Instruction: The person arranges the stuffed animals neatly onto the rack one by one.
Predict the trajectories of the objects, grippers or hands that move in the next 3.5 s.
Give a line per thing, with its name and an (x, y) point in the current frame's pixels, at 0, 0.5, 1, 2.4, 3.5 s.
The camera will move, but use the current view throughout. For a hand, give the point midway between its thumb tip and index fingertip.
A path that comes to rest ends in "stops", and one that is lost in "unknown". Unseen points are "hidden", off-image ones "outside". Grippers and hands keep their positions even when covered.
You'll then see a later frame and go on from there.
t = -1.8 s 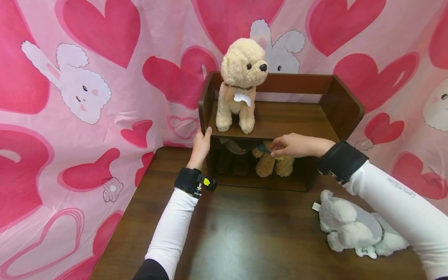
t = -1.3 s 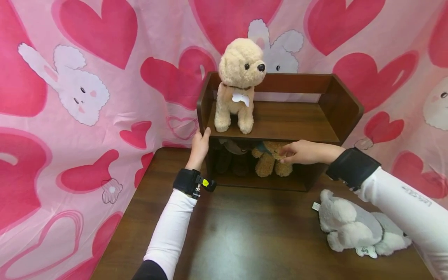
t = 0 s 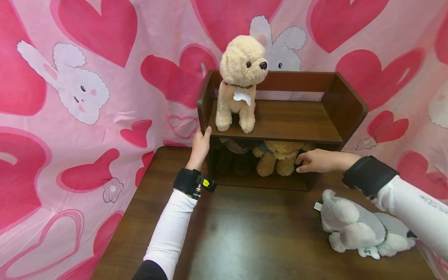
right hand: (298, 169) (303, 175) (313, 179) (343, 185) (366, 185)

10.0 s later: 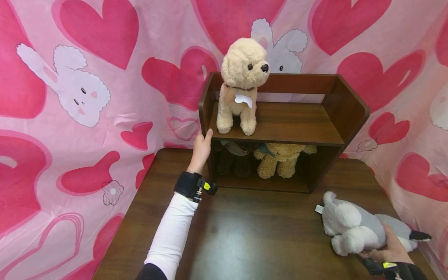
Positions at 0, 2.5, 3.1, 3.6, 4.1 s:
gray and white husky plush: (367, 228) (380, 216) (377, 212) (376, 206) (376, 198)
right hand: (368, 238) (408, 210) (406, 202) (407, 199) (407, 190)

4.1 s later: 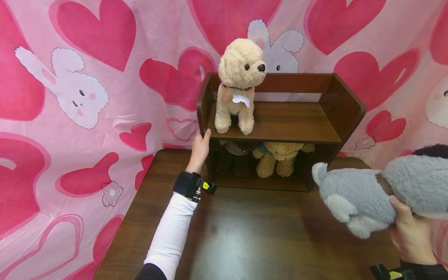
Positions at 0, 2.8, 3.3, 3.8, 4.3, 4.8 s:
gray and white husky plush: (372, 195) hidden (349, 120) (342, 111) (334, 100) (321, 97)

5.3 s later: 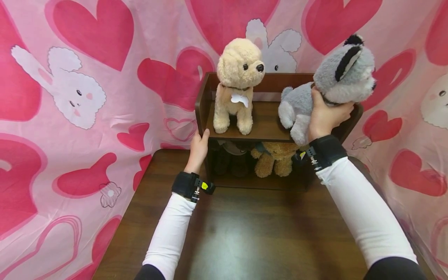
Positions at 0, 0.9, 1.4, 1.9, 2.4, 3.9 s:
gray and white husky plush: (311, 99) (309, 100) (307, 99) (300, 98) stops
right hand: (333, 87) (327, 87) (324, 92) (314, 90) (307, 87) (318, 103)

